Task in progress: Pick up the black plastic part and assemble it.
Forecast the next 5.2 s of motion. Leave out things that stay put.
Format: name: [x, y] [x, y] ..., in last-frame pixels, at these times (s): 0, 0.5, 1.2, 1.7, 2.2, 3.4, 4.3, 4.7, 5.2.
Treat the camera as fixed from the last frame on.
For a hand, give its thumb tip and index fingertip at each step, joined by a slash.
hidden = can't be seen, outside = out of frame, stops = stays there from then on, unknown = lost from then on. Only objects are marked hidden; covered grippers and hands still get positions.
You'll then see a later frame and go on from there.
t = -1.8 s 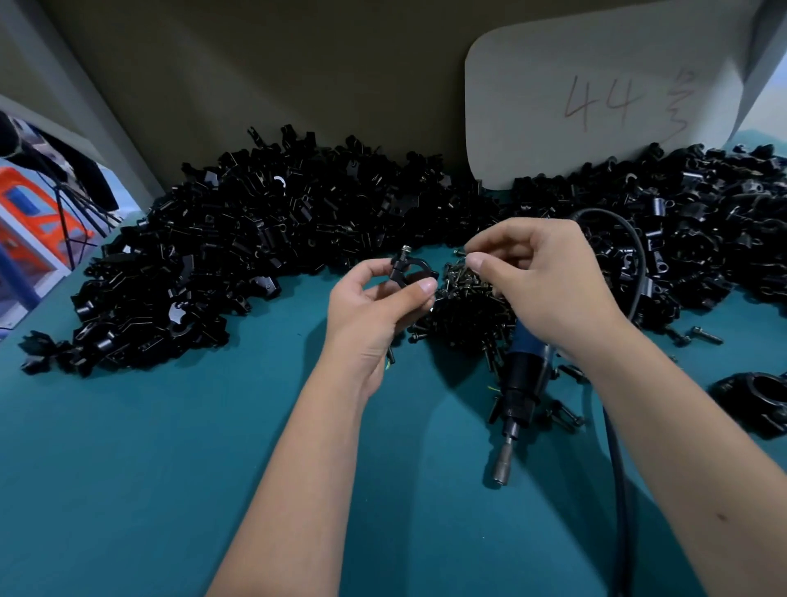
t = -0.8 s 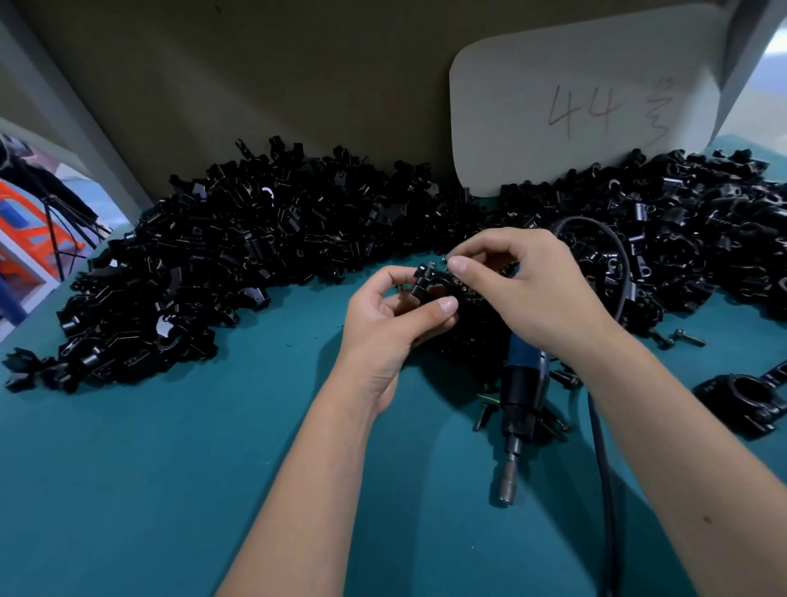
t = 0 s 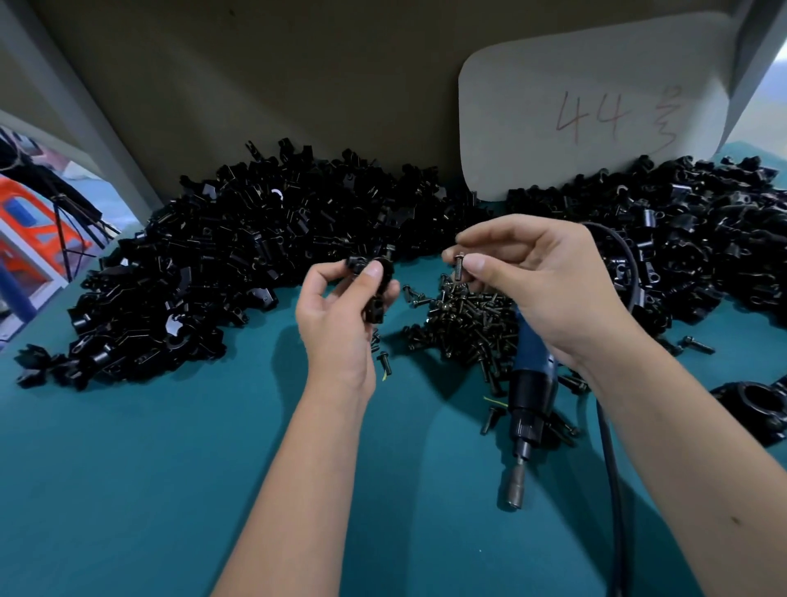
black plastic clamp: [373, 281] [345, 276] [318, 277] [410, 291] [439, 297] [453, 303] [447, 295] [446, 291] [439, 293]
small metal screw: [459, 268] [466, 291] hidden hidden hidden hidden hidden hidden hidden
small metal screw: hidden hidden [466, 352] [488, 233] [449, 265] hidden [457, 265] hidden hidden
left hand: [380, 270]/[360, 274] [346, 264]/[331, 275] [310, 263]/[306, 277] [415, 282]/[401, 281] [451, 301]/[426, 292] [472, 317]/[452, 308] [466, 314]/[442, 296] [465, 309]/[441, 293] [457, 308]/[438, 293]
right hand: [468, 264]/[463, 242] [478, 290]/[458, 278] [445, 363]/[459, 366] [495, 237]/[483, 226] [446, 271]/[451, 258] [445, 264]/[467, 311] [462, 256]/[504, 299] [471, 259]/[497, 300] [458, 273]/[490, 302]

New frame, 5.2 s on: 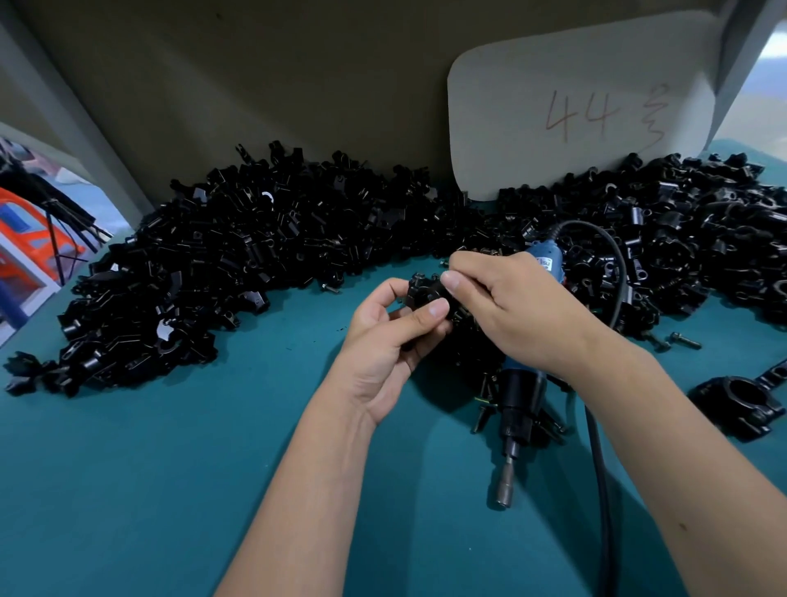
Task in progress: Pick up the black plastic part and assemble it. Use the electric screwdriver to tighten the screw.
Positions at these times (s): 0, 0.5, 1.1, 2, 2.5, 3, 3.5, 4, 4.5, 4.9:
black plastic clamp: [428, 294] [417, 317] [420, 323] [416, 320] [431, 313] [439, 324] stops
blue electric screwdriver: [521, 375] [521, 375] [531, 347] [599, 240] [637, 227] [621, 230] [624, 236] [618, 241] stops
left hand: [446, 309]/[428, 294] [416, 284]/[439, 304] [423, 287]/[425, 318] [432, 279]/[418, 304] [456, 302]/[438, 325] [463, 316]/[446, 337] [461, 320]/[442, 340] [459, 322]/[439, 333] [458, 321]/[437, 335] [460, 321]/[441, 341]
right hand: [446, 274]/[479, 302] [499, 252]/[553, 258] [477, 325]/[569, 275] [608, 141]/[579, 186] [656, 112]/[674, 136] [612, 116]/[644, 134] [631, 149]/[658, 159] [625, 156]/[656, 160] [618, 159]/[646, 175] [617, 161]/[647, 176]

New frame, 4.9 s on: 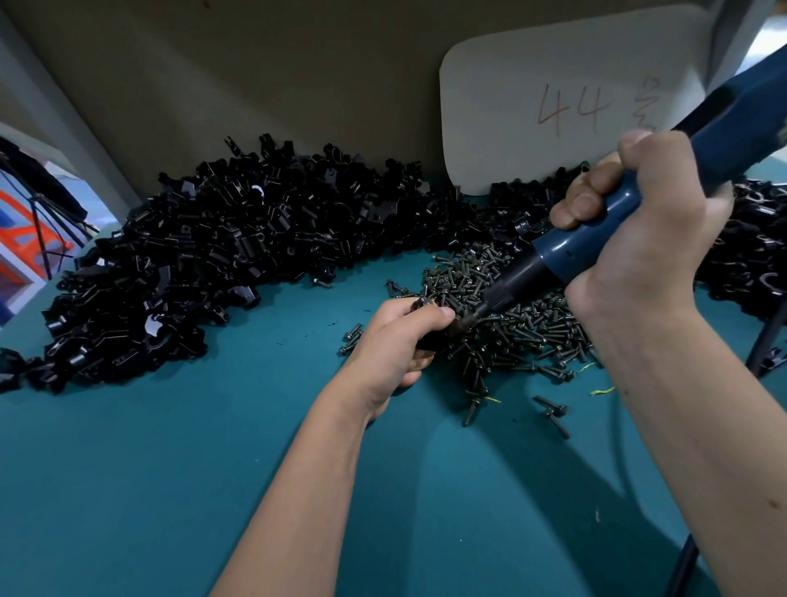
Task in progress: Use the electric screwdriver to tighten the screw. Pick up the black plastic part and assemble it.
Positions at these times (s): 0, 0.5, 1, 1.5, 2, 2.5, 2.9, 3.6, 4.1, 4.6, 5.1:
black plastic clamp: [429, 322] [445, 335] hidden hidden hidden hidden hidden hidden [442, 306] [389, 296] [396, 299]
blue electric screwdriver: [607, 229] [622, 213] hidden hidden hidden hidden hidden hidden [635, 236] [665, 228] [518, 265]
left hand: [451, 314]/[432, 334] [462, 314]/[452, 332] unknown
right hand: [606, 152]/[636, 167] [629, 111]/[654, 140] unknown

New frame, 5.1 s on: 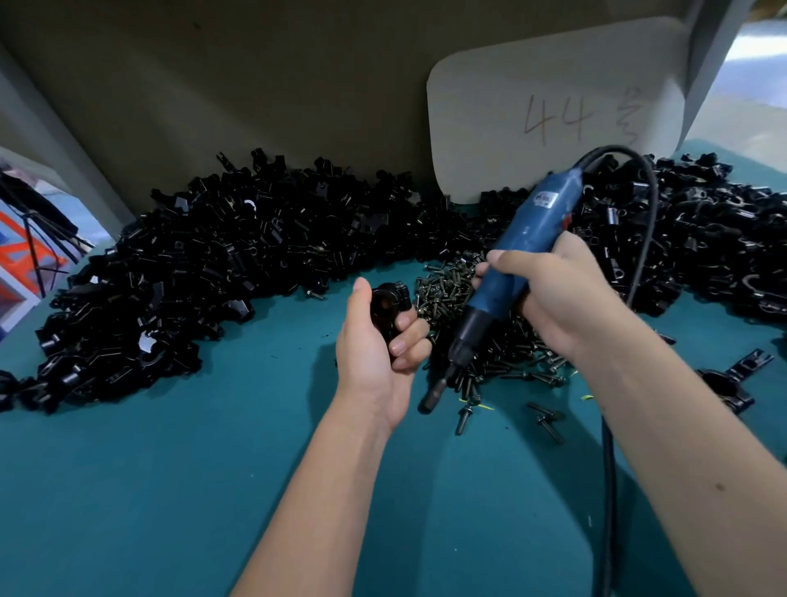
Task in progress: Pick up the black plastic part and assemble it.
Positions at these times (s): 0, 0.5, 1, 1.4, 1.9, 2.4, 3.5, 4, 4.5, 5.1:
black plastic clamp: [389, 310] [430, 301] [759, 341] hidden hidden hidden hidden hidden hidden hidden
blue electric screwdriver: [507, 273] [496, 307] [499, 317] stops
black plastic clamp half: hidden hidden hidden hidden [650, 288] [616, 229] [385, 287] [465, 239] [480, 247] [449, 274]
black plastic clamp half: hidden hidden hidden hidden hidden hidden [301, 311] [400, 284] [416, 291] [424, 294]
left hand: [364, 279]/[388, 311] [426, 266]/[429, 307] [749, 357]/[745, 334] outside [664, 331]/[682, 314] [476, 288]/[497, 281] [302, 316]/[297, 302] [390, 261]/[393, 278] [404, 290]/[404, 292] [416, 297]/[425, 275]
right hand: [485, 262]/[504, 237] [513, 274]/[542, 288] [732, 277]/[756, 331] outside [665, 298]/[632, 279] [641, 246]/[600, 232] [382, 290]/[373, 278] [454, 247]/[447, 225] [471, 263]/[467, 240] [445, 287]/[450, 252]

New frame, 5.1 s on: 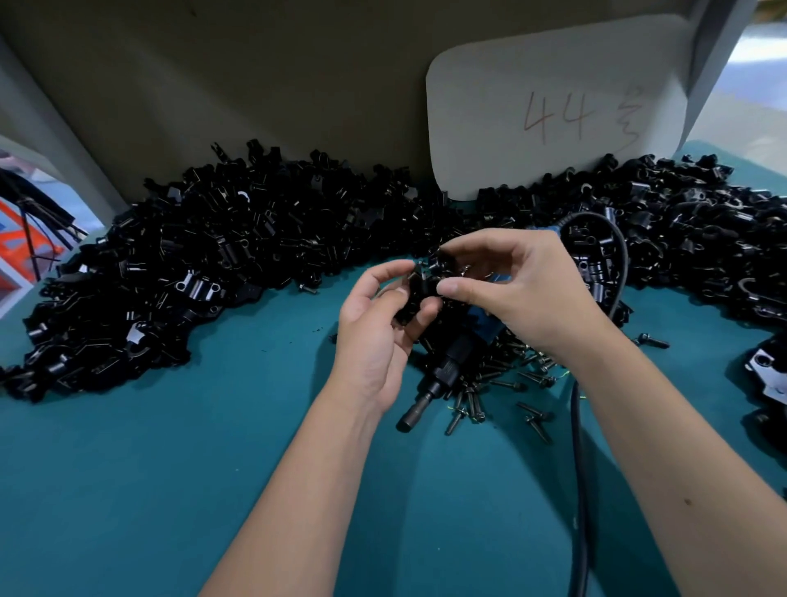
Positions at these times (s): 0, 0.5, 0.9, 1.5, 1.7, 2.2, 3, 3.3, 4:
black plastic clamp half: [440, 271] [442, 273] [446, 278] [429, 288] [429, 288] [431, 289] [428, 290] [431, 288] [437, 290]
black plastic clamp half: [416, 291] [427, 300] [425, 311] [416, 316] stops
small metal screws: hidden hidden hidden hidden [521, 417] [503, 429] [463, 427] [456, 375] [469, 286]
left hand: [407, 293]/[416, 271] [432, 283]/[428, 267] [433, 290]/[434, 277] [423, 288]/[426, 282] [424, 289]/[427, 281] [425, 289]/[428, 283] [422, 288]/[425, 282] [422, 288]/[425, 282] [428, 286]/[430, 285]
right hand: [435, 284]/[441, 248] [440, 292]/[439, 260] [448, 308]/[476, 289] [525, 399]/[532, 403] [516, 405]/[537, 411] [504, 424]/[513, 427] [476, 425]/[475, 423] [462, 369]/[467, 375] [490, 281]/[484, 285]

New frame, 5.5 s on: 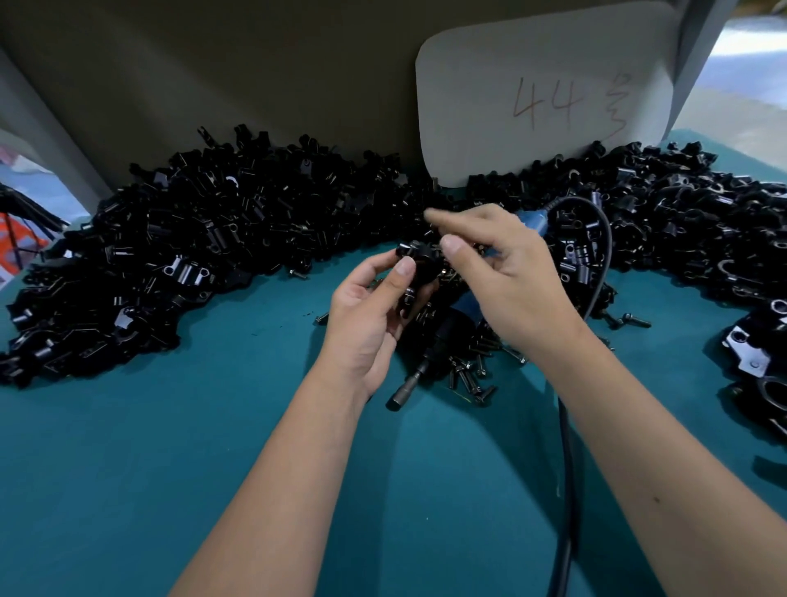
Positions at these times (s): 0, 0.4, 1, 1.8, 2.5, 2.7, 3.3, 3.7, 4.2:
black plastic clamp half: [409, 291] [414, 293] [402, 293] [400, 292] [399, 301] [398, 302] [400, 302] [403, 304] [408, 299]
small metal screws: [439, 233] [440, 251] [442, 282] [444, 280] [446, 283] [449, 285] [451, 285] hidden hidden
left hand: [412, 266]/[412, 256] [411, 260]/[416, 251] [398, 254]/[404, 251] [417, 268]/[419, 260] [418, 273]/[431, 269] [417, 274]/[432, 270] [416, 273]/[425, 272] [421, 273]/[430, 267] [426, 274]/[427, 261]
right hand: [446, 240]/[427, 220] [428, 225]/[458, 252] [420, 236]/[419, 238] [431, 244]/[424, 243] [439, 246]/[422, 247] [439, 247]/[420, 250] [426, 246]/[440, 261] [421, 241]/[433, 258] [419, 249]/[447, 264]

